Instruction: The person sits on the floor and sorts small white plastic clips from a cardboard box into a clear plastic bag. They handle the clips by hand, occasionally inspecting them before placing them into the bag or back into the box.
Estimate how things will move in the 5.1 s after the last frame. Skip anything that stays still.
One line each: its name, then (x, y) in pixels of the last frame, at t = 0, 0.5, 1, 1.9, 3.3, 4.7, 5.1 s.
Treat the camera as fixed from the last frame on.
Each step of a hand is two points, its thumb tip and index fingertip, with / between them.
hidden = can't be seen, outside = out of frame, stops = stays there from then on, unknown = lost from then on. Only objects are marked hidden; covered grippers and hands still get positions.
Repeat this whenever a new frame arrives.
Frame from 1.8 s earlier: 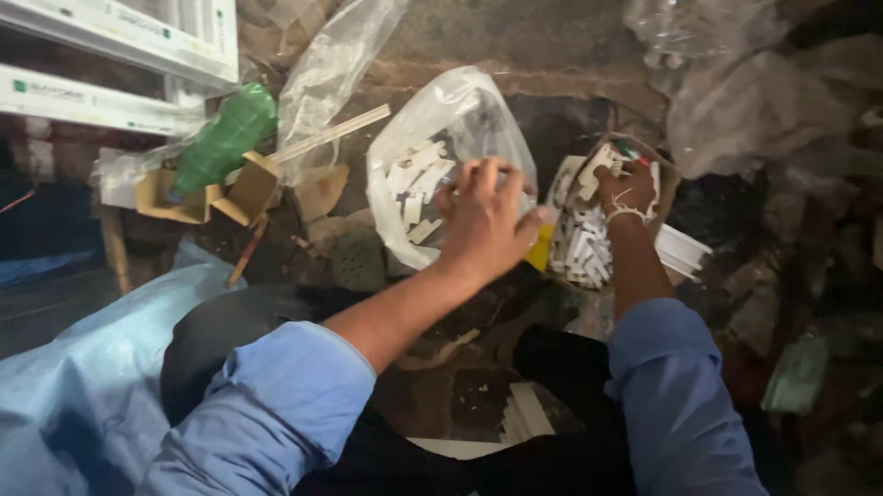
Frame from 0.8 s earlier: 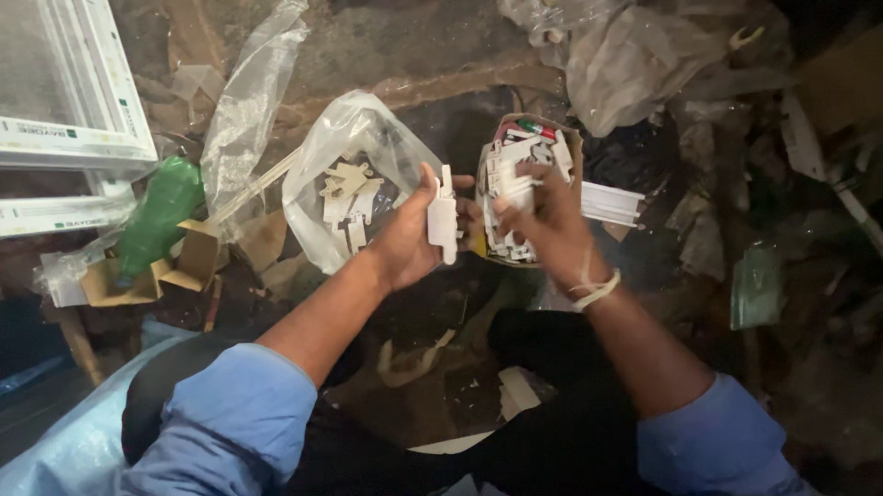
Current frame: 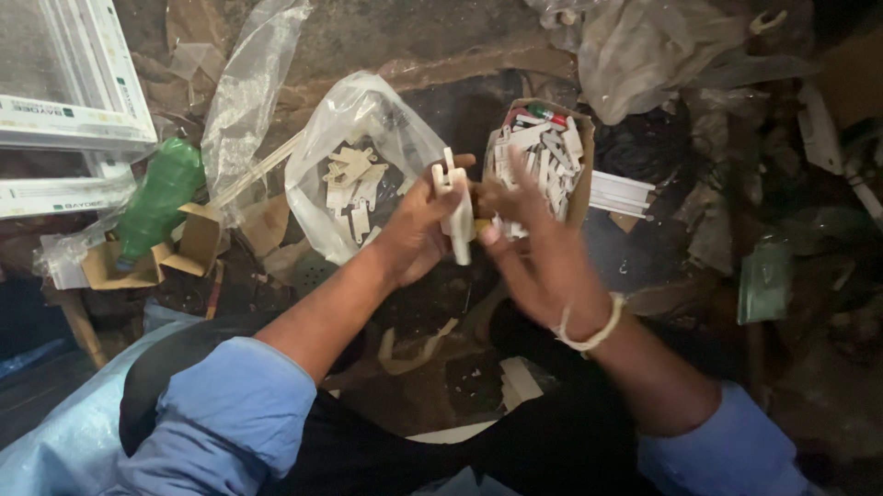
small bunch of white plastic clips: (454, 204) (374, 165) (387, 167) hidden hidden hidden hidden
stack of white plastic clips: hidden hidden hidden hidden (438, 180) (468, 196) (456, 183)
cream T-shaped plastic clip: hidden hidden hidden hidden (565, 181) (530, 195) (518, 195)
left hand: (452, 185)/(470, 170) (408, 175)/(356, 139) (425, 175)/(393, 145) (428, 158)/(403, 137) (450, 167)/(459, 177) (460, 195)/(483, 178) (448, 177)/(472, 160)
right hand: (497, 222)/(521, 149) (675, 118)/(698, 94) (554, 148)/(576, 125) (557, 127)/(575, 111) (516, 187)/(538, 184) (486, 199)/(502, 191) (508, 199)/(495, 159)

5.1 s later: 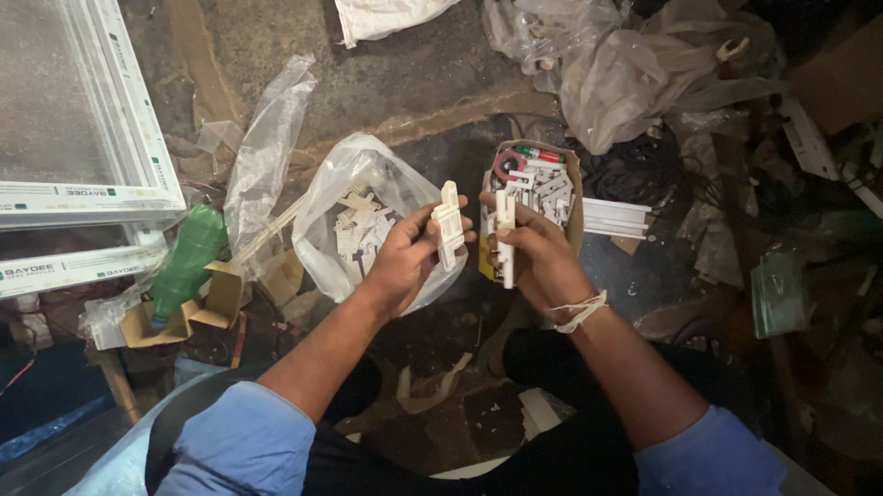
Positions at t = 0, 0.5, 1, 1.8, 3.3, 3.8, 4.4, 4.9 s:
stack of white plastic clips: (448, 225) (459, 237) (470, 243) (462, 243) (465, 264) (471, 267) (454, 232) (454, 224)
cream T-shaped plastic clip: (505, 231) (528, 226) (518, 238) (507, 243) (499, 270) (499, 238) (500, 228) (482, 220)
left hand: (440, 221)/(462, 203) (453, 235)/(474, 218) (458, 243)/(474, 227) (459, 244)/(469, 224) (461, 253)/(482, 238) (464, 253)/(491, 249) (450, 234)/(461, 215) (448, 233)/(458, 207)
right hand: (495, 235)/(482, 200) (484, 241)/(490, 229) (476, 247)/(486, 240) (473, 245)/(486, 240) (492, 274)/(479, 222) (475, 243)/(498, 214) (493, 225)/(502, 203) (501, 223)/(508, 227)

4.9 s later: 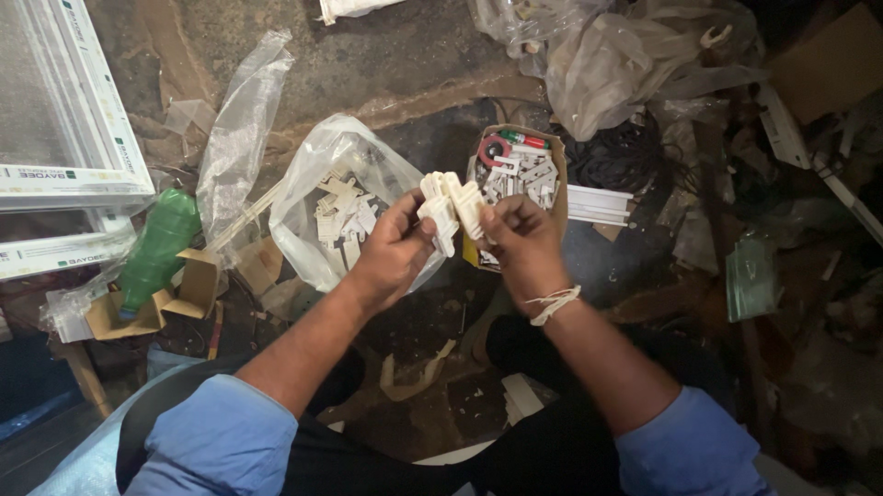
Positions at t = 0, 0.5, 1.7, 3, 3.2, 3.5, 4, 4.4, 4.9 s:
clear plastic bag of clips: (345, 200) (345, 200) (345, 200) (345, 200) (345, 200) (345, 200) (345, 200) (345, 200) (363, 206)
stack of white plastic clips: (439, 211) (435, 209) (441, 219) (436, 216) (443, 215) (446, 215) (443, 214) (369, 201) (357, 212)
cream T-shaped plastic clip: (468, 207) (466, 208) (479, 219) (469, 217) (458, 211) (460, 207) (450, 211) hidden hidden
left hand: (433, 220)/(443, 193) (429, 216)/(442, 190) (434, 223)/(457, 196) (430, 221)/(446, 189) (429, 219)/(448, 188) (432, 220)/(446, 190) (420, 210)/(447, 192) (391, 222)/(354, 185) (425, 298)/(394, 235)
right hand: (486, 210)/(494, 214) (487, 211)/(480, 201) (510, 216)/(502, 215) (485, 235)/(491, 227) (474, 233)/(474, 219) (478, 232)/(478, 219) (460, 239)/(470, 237) (497, 205)/(504, 206) (599, 159)/(598, 163)

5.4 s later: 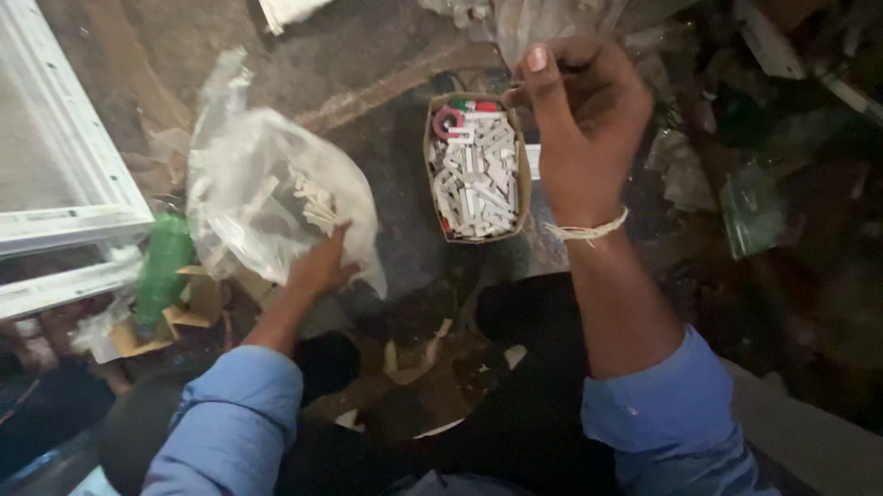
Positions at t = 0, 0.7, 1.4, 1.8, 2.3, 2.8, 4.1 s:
clear plastic bag of clips: (283, 197) (301, 201) stops
left hand: (358, 260)/(347, 215) (293, 208)/(268, 175) (359, 97)/(334, 77) (321, 103)/(339, 107) (281, 151)/(299, 152) (228, 145)/(236, 147) (279, 117)/(283, 125)
right hand: (541, 60)/(544, 62) (584, 24)/(582, 35) (554, 180)/(560, 169) (454, 168)/(456, 152) (441, 144)/(455, 118) (664, 113)/(655, 105) outside

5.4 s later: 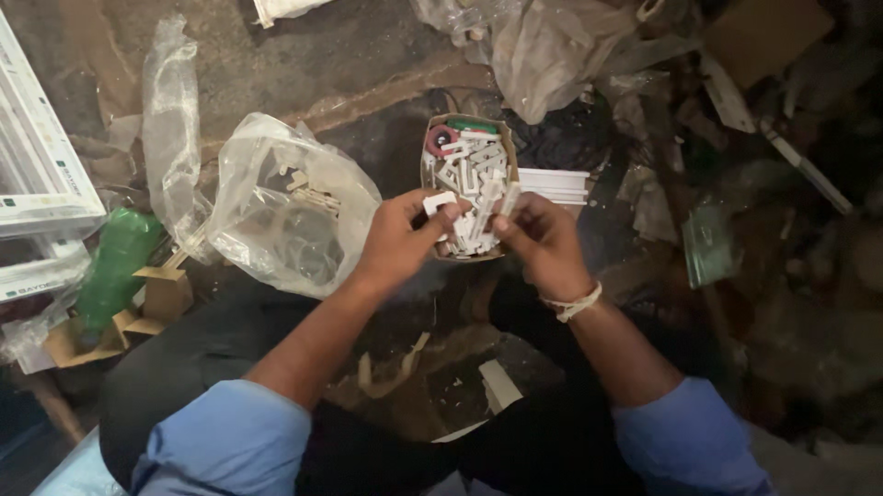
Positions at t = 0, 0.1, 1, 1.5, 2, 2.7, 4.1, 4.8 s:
white U-shaped plastic clip: (440, 205) (430, 204) (441, 203) (411, 188) (418, 196) (446, 242) (455, 259) (398, 126)
white U-shaped plastic clip: hidden hidden hidden hidden (493, 234) (517, 260) (617, 240) (637, 348)
left hand: (457, 209)/(463, 206) (442, 201)/(457, 196) (481, 208)/(473, 196) (442, 195)/(432, 191) (434, 193)/(431, 184) (446, 238)/(456, 239) (447, 261)/(452, 273) (402, 126)/(411, 137)
right hand: (493, 221)/(490, 214) (503, 223)/(502, 214) (497, 218)/(494, 223) (479, 233)/(495, 224) (488, 234)/(498, 228) (527, 246)/(515, 237) (652, 196)/(612, 195) (658, 310)/(636, 307)

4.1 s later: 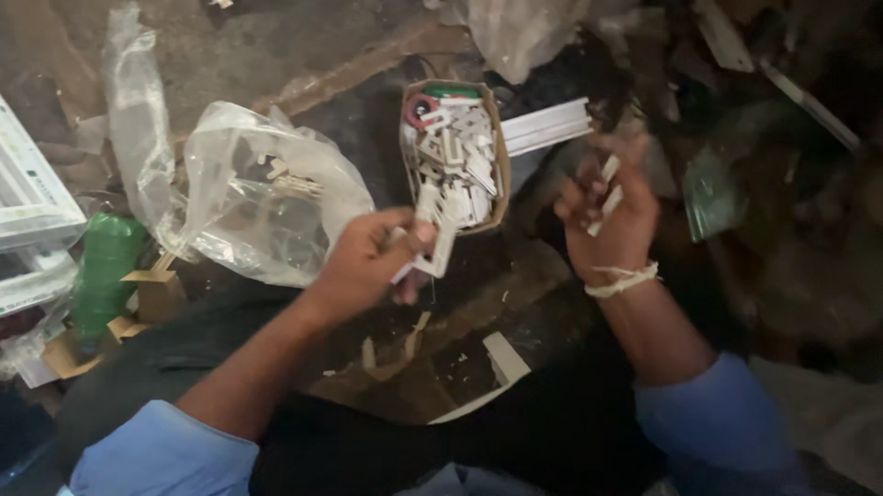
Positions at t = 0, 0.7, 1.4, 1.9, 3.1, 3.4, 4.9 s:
white U-shaped plastic clip: (435, 231) (352, 90) (344, 93) (399, 63) (345, 101) (382, 128) (413, 213)
white U-shaped plastic clip: (606, 196) (634, 312) (601, 310) (658, 237) (621, 392) (669, 254) (523, 165)
left hand: (426, 234)/(434, 247) (355, 89)/(370, 102) (347, 97)/(361, 108) (391, 68)/(408, 68) (351, 109)/(345, 112) (389, 141)/(370, 131) (418, 208)/(423, 216)
right hand: (640, 144)/(597, 148) (654, 266)/(631, 264) (582, 287)/(563, 283) (624, 220)/(606, 189) (614, 366)/(577, 339) (695, 211)/(662, 199) (508, 165)/(503, 163)

